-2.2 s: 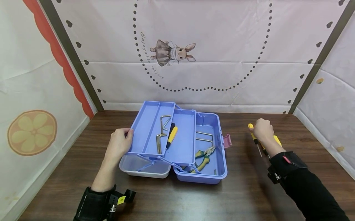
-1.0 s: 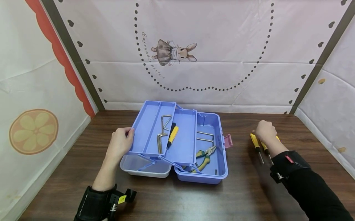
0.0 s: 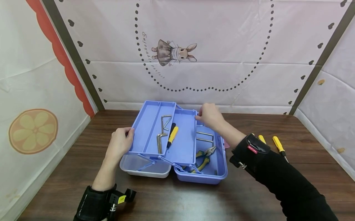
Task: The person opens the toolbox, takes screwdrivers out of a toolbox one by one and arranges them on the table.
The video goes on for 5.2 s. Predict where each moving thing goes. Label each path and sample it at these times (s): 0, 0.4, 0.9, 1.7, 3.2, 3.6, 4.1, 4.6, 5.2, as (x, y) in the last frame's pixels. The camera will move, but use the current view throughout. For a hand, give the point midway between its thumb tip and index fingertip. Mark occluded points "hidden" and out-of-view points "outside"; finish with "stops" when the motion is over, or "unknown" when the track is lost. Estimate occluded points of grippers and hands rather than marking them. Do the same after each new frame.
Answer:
yellow-handled screwdriver: (171, 139) (171, 139) (171, 140) (178, 141) (221, 111) (243, 124) (250, 138) (251, 145) (251, 148)
right hand: (190, 119) (175, 128) (168, 131) (173, 129) (209, 101) (232, 117) (239, 129) (238, 133) (239, 134)

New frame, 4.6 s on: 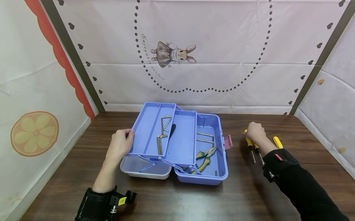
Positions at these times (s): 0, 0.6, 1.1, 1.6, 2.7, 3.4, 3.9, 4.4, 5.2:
right hand: (239, 134) (239, 135) (238, 131) (223, 147) (213, 156) (214, 156) (213, 156) (212, 156) (192, 131)

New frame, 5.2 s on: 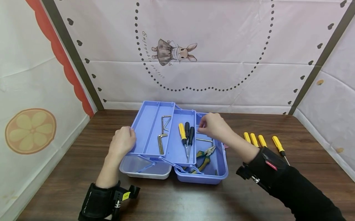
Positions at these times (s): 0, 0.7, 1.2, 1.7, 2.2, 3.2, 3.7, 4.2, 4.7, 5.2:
yellow-handled screwdriver: (184, 139) (184, 139) (183, 140) (184, 135) (200, 115) (243, 133) (242, 143) (243, 146) (241, 143) (241, 143)
right hand: (192, 131) (174, 127) (172, 128) (174, 123) (192, 105) (233, 125) (232, 133) (233, 135) (233, 127) (209, 113)

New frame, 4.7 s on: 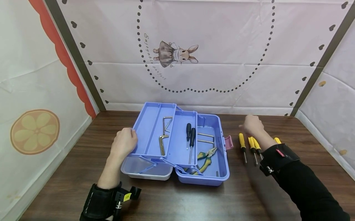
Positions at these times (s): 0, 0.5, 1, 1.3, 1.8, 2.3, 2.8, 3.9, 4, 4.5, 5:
short black screwdriver: (189, 135) (189, 135) (189, 135) (189, 135) (187, 136) (188, 133) (190, 117) (236, 128) (236, 132) (237, 144) (236, 146)
right hand: (234, 128) (210, 115) (183, 119) (180, 122) (180, 123) (182, 123) (183, 111) (227, 119) (227, 123) (227, 133) (228, 133)

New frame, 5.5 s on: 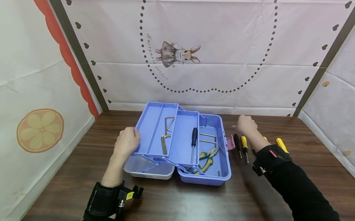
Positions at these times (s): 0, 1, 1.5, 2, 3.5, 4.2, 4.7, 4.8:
long black screwdriver: (194, 144) (194, 144) (192, 144) (192, 142) (262, 122) (283, 147) (279, 151) (279, 151)
right hand: (228, 127) (185, 134) (183, 136) (184, 135) (251, 117) (269, 139) (267, 147) (267, 147)

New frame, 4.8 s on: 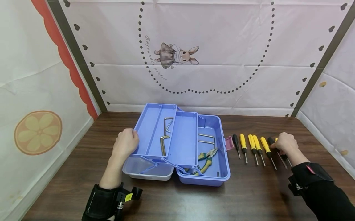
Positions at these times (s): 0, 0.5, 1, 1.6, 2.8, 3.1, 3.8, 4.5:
right hand: (265, 147) (265, 147) (248, 137) (214, 160) stops

